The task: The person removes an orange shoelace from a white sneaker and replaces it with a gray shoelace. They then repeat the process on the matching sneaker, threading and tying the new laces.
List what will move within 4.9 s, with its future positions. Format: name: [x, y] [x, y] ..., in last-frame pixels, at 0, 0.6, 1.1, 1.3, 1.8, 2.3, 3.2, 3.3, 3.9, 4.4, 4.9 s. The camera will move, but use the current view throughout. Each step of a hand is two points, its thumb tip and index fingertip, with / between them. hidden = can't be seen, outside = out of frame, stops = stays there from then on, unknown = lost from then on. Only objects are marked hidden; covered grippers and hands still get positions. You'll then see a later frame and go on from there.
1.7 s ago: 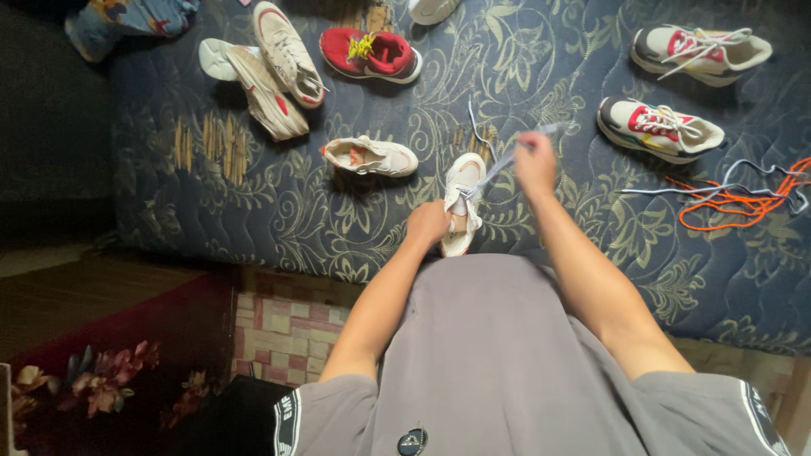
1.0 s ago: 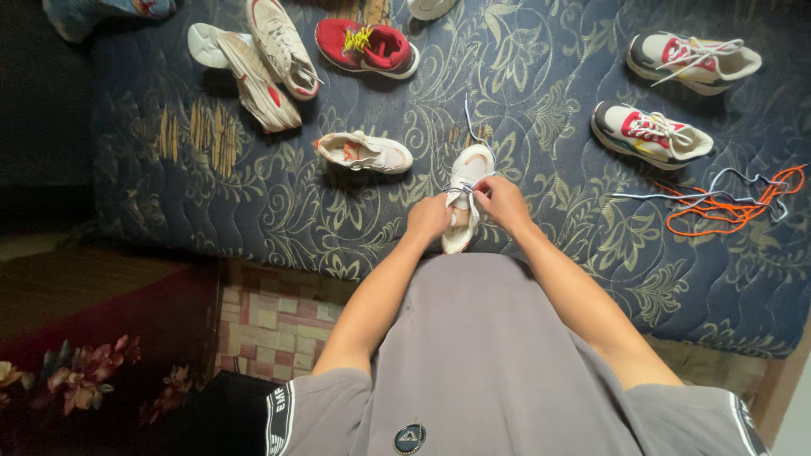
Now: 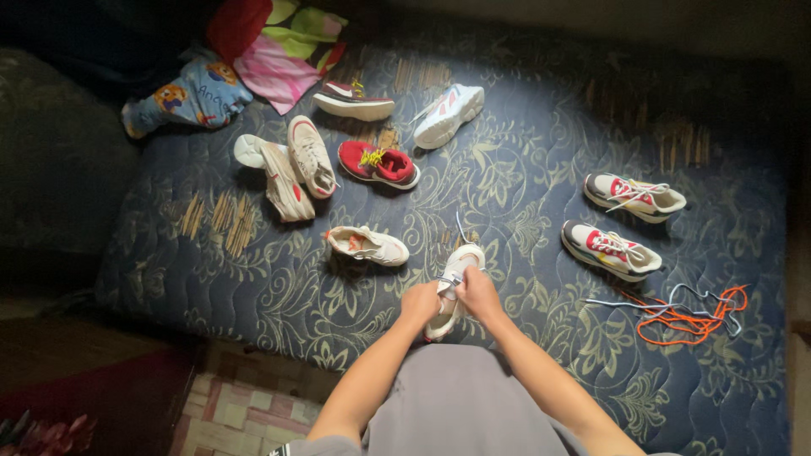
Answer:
white sneaker with orange heel tab: [455, 288] [452, 290] [437, 285] [432, 289] [414, 286] [422, 287] [374, 290] [388, 287] [444, 288] [445, 284] [453, 298]
gray shoelace: [451, 280] [451, 284] [437, 281] [424, 289] [411, 290] [403, 288] [420, 281] [416, 279] [439, 272] [441, 272] [442, 286]
left hand: [436, 294]/[436, 291] [432, 293]/[433, 289] [414, 285]/[415, 285] [407, 289]/[407, 288] [386, 286]/[386, 285] [389, 287]/[390, 287] [366, 297]/[360, 296] [372, 298]/[370, 295] [424, 293]/[425, 289] [427, 294]/[430, 288] [428, 304]/[434, 295]
right hand: [461, 284]/[466, 279] [458, 281]/[459, 278] [445, 283]/[445, 278] [435, 293]/[431, 288] [431, 303]/[415, 288] [423, 315]/[411, 288] [461, 273]/[449, 271] [467, 259]/[460, 259] [458, 286]/[458, 278] [460, 284]/[462, 277] [465, 285]/[472, 286]

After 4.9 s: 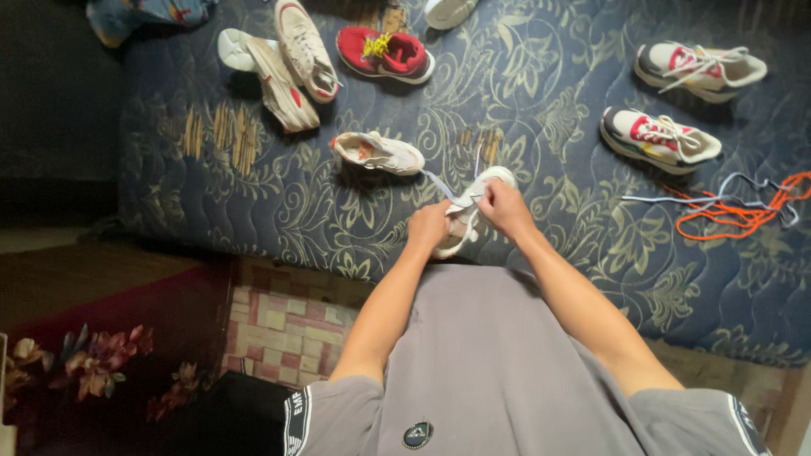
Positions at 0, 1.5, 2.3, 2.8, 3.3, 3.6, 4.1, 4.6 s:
white sneaker with orange heel tab: [470, 210] [475, 236] [482, 229] [481, 219] [451, 193] [456, 173] [471, 152] [406, 170]
white sneaker with orange insole: [378, 153] [378, 153] [378, 153] [378, 153] [378, 153] [378, 153] [392, 172] [387, 164]
gray shoelace: [459, 198] [590, 230] [729, 196] stops
left hand: [444, 218]/[449, 207] [448, 246]/[445, 244] [457, 238]/[454, 233] [447, 221]/[453, 215] [433, 191]/[441, 183] [434, 177]/[439, 166] [386, 159]/[377, 137] [370, 145]/[367, 140]
right hand: [483, 196]/[491, 196] [596, 257]/[595, 256] [735, 229]/[741, 221] [540, 260]/[538, 256] [484, 202]/[495, 180] [485, 196]/[488, 187] [510, 170]/[508, 167] [444, 177]/[442, 177]

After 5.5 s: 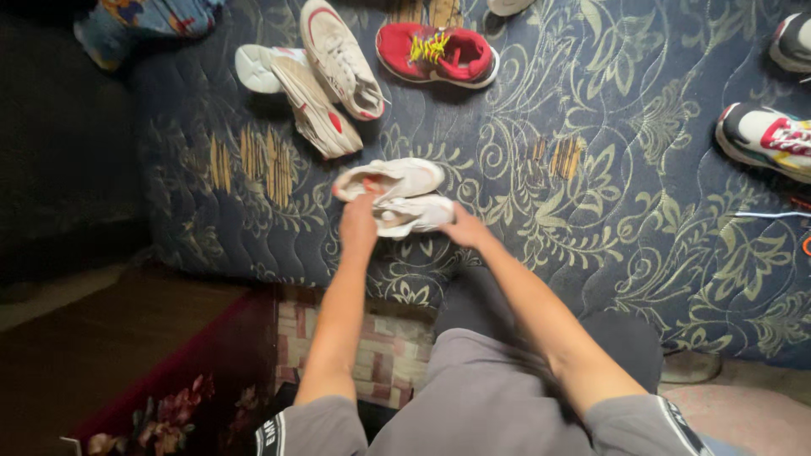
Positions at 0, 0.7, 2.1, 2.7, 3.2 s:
white sneaker with orange heel tab: [411, 215] [383, 217] stops
white sneaker with orange insole: [389, 180] [356, 204] [627, 157] stops
bunch of orange and gray shoelaces: [796, 231] [796, 231] outside outside outside
left hand: [367, 212]/[375, 199] [346, 230]/[342, 208] [789, 236]/[801, 226] [693, 136]/[722, 89] [677, 148]/[703, 97]
right hand: [442, 228]/[451, 208] [447, 241]/[450, 228] [784, 205]/[803, 200] [792, 299]/[790, 297] outside

